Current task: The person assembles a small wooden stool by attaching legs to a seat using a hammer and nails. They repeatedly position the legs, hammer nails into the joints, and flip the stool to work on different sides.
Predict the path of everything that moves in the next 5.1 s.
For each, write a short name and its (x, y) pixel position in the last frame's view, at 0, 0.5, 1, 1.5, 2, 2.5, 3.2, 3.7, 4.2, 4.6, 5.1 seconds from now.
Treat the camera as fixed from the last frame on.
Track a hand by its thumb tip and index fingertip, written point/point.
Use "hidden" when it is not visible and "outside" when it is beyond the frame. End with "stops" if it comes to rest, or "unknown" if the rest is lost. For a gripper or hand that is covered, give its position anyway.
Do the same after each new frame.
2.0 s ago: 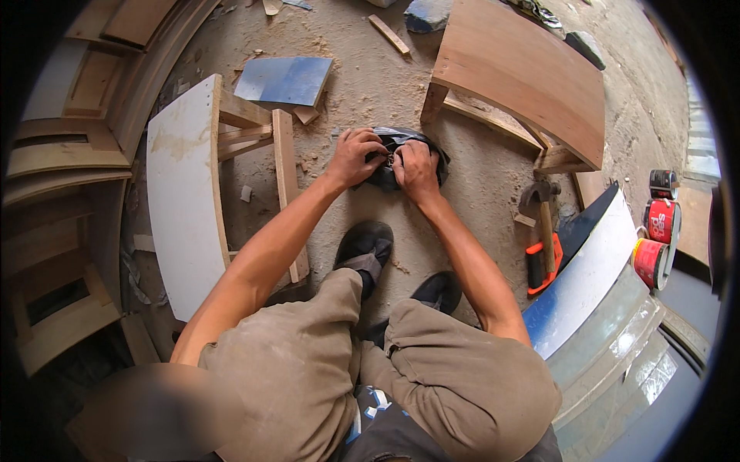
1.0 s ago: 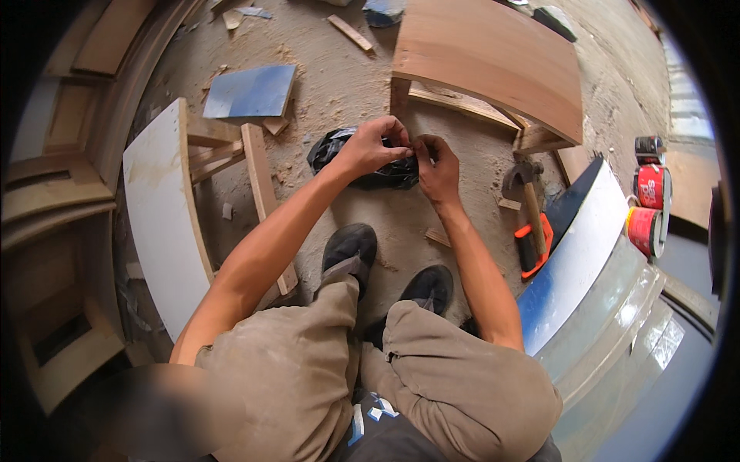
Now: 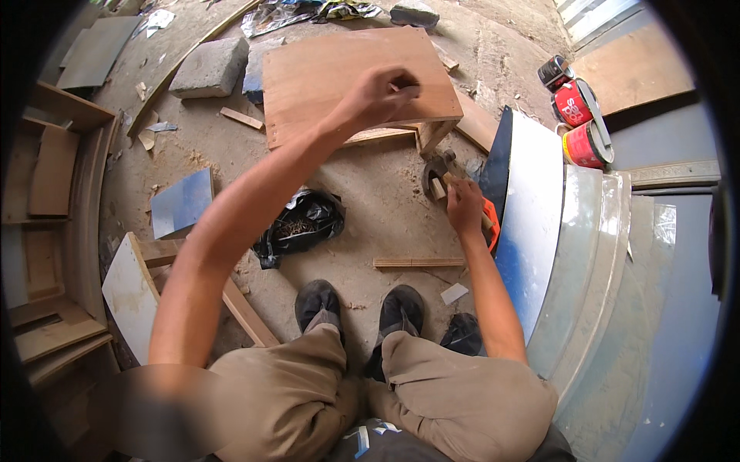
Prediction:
claw hammer with wooden handle: (449, 185) (449, 185) (449, 185) (449, 185) (449, 185) (449, 185) (451, 183) (452, 183) (475, 178) (516, 121) (493, 114)
left hand: (419, 92)/(418, 90) (414, 93)/(413, 90) (411, 88)/(413, 85) (449, 95)/(448, 89) (443, 99)/(441, 93) (446, 102)/(443, 96) (449, 99)/(448, 92) (449, 99)/(448, 93) (449, 99)/(450, 94) (442, 101)/(448, 95) (448, 103)/(452, 98)
right hand: (450, 188)/(456, 180) (451, 94)/(441, 97) (457, 96)/(443, 99) (464, 99)/(440, 97) (465, 101)/(437, 99) (466, 102)/(440, 101) (445, 188)/(455, 177) (448, 188)/(455, 178) (470, 184)/(476, 176) (504, 127)/(502, 122) (488, 128)/(488, 116)

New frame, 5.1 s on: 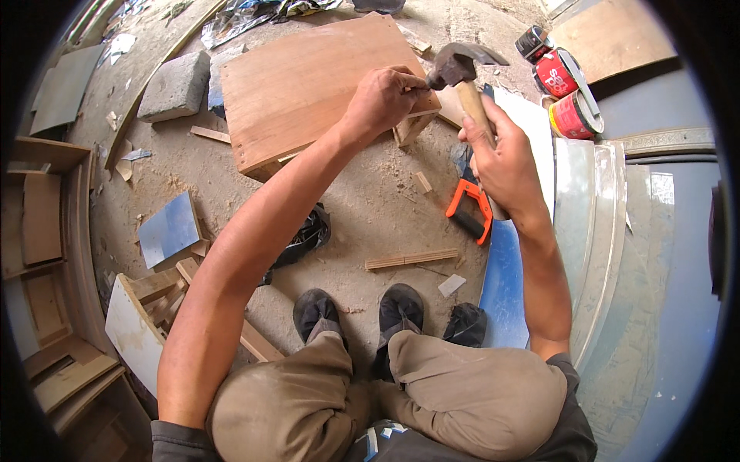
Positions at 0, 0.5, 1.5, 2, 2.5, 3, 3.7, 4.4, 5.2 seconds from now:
claw hammer with wooden handle: (471, 104) (484, 95) (466, 116) (475, 100) (488, 84) (498, 54) (453, 101) (453, 106) (452, 114)
left hand: (421, 91)/(425, 84) (419, 91)/(422, 85) (425, 115)/(427, 99) (424, 114)/(429, 97) (423, 118)/(424, 102) (411, 134)/(432, 104) (406, 127)/(426, 107) (402, 125)/(428, 105) (369, 86)/(371, 65)
right hand: (467, 117)/(466, 101) (476, 114)/(479, 93) (458, 118)/(468, 98) (469, 111)/(476, 89) (474, 108)/(480, 82) (483, 96)/(488, 82) (433, 137)/(445, 140) (441, 143)/(455, 147) (438, 151)/(453, 160)

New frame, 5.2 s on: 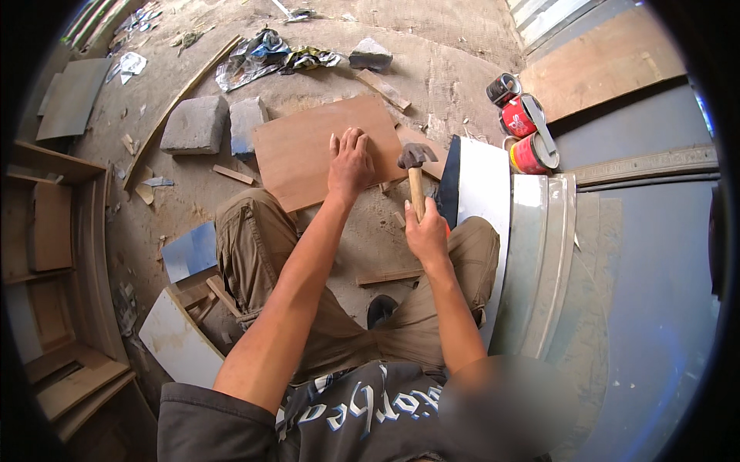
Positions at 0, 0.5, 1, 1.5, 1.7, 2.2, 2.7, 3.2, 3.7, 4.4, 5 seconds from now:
claw hammer with wooden handle: (416, 185) (426, 161) (424, 176) (425, 179) (422, 187) (432, 168) (423, 180) (413, 187) (417, 192) (404, 226) (406, 238)
left hand: (362, 150)/(365, 133) (364, 152)/(364, 135) (366, 149)/(367, 135) (366, 150)/(366, 134) (366, 150)/(367, 136) (366, 150)/(366, 136) (368, 150)/(369, 135) (366, 150)/(367, 137) (369, 151)/(368, 138) (369, 164)/(372, 146) (281, 204)/(276, 194)
right hand: (408, 204)/(419, 208) (419, 186)/(431, 192) (417, 196)/(426, 206) (413, 197)/(424, 201) (417, 206)/(427, 217) (422, 188)/(431, 194) (414, 199)/(421, 211) (406, 204)/(419, 213) (410, 212)/(423, 220) (425, 231)/(428, 217) (390, 164)/(393, 157)

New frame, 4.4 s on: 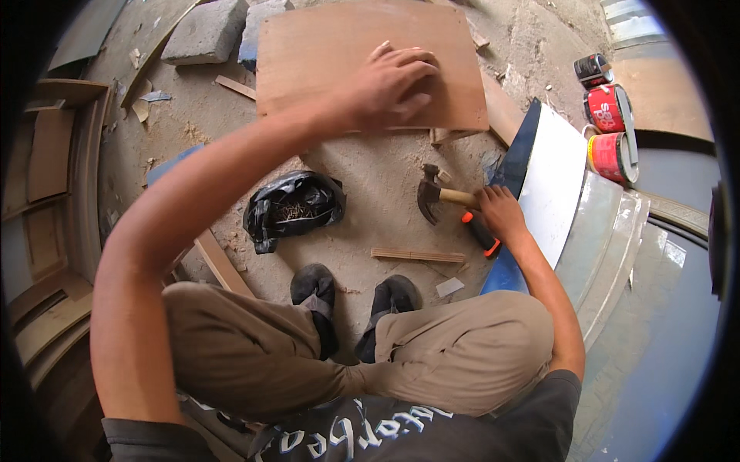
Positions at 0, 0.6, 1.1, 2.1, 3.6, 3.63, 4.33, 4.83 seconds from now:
small wooden stool with brown plywood seat: (370, 72) (373, 69) (368, 84) (374, 98) (263, 92) (261, 92) (247, 90) (248, 92)
claw hammer with wooden handle: (453, 196) (455, 219) stops
left hand: (423, 95)/(432, 71) (285, 133)/(284, 119) (240, 84)/(254, 82) (280, 116)/(278, 111) (160, 126)/(206, 105) (159, 125)/(205, 106) (144, 108)/(189, 99) (136, 100)/(180, 98)
right hand: (473, 207)/(482, 190) (449, 106)/(454, 99) (465, 79)/(463, 81) (460, 112)/(460, 113) (328, 110)/(364, 63) (326, 109)/(362, 64) (308, 112)/(344, 64) (316, 130)/(359, 65)

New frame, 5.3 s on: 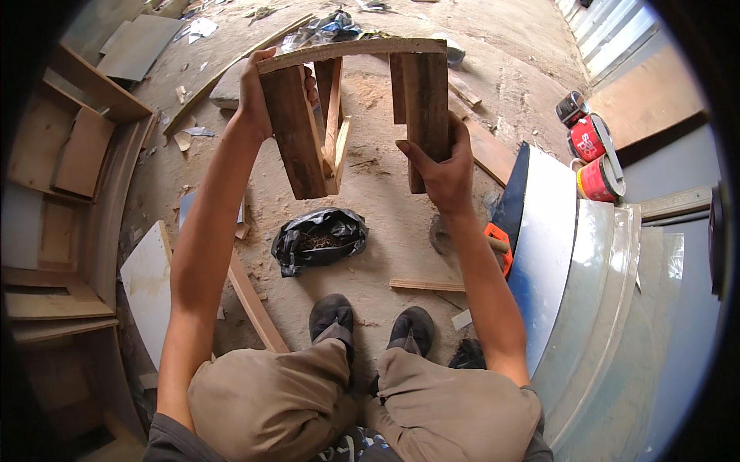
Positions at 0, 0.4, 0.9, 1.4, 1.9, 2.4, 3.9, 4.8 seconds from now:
small wooden stool with brown plywood seat: (358, 106) (371, 111) (370, 96) (373, 104) (370, 111) (373, 124) (378, 117) (378, 117)
left hand: (275, 49)/(308, 71) (287, 49)/(328, 73) (292, 99)/(321, 110) (300, 117)/(319, 126) (290, 111)/(308, 114) (277, 113)/(307, 116) (361, 143)/(348, 101) (313, 108)/(316, 104)
right hand: (399, 144)/(435, 113) (421, 138)/(440, 123) (453, 136)/(442, 129) (449, 156)/(436, 150) (455, 170)/(447, 162) (452, 157)/(446, 146) (475, 170)/(463, 169) (447, 133)/(440, 135)

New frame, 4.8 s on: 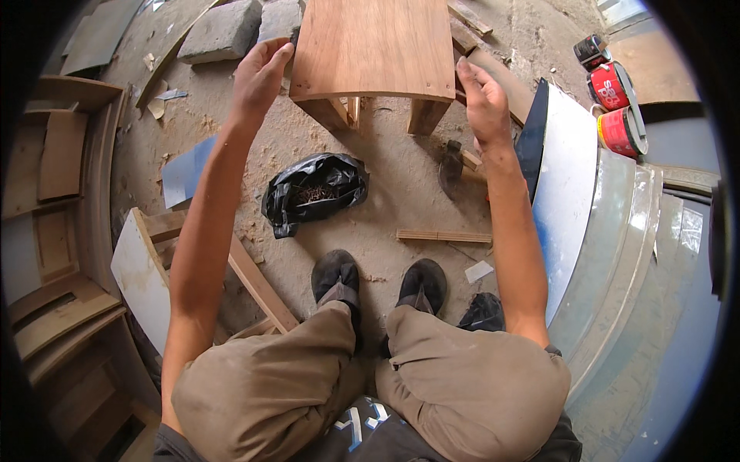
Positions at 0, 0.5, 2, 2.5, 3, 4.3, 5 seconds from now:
small wooden stool with brown plywood seat: (372, 52) (372, 55) (362, 74) (371, 74) (376, 54) (380, 53) (378, 60)
left hand: (288, 41)/(293, 38) (288, 28)/(299, 28) outside (295, 59)/(309, 53) (354, 60)/(347, 27) (349, 71)/(346, 37) (349, 73)/(348, 38)
right hand: (461, 62)/(451, 64) (468, 46)/(457, 41) (490, 37)/(476, 34) (450, 72)/(441, 66) (440, 66)/(452, 59) (430, 130)/(438, 100) (428, 129)/(427, 109)

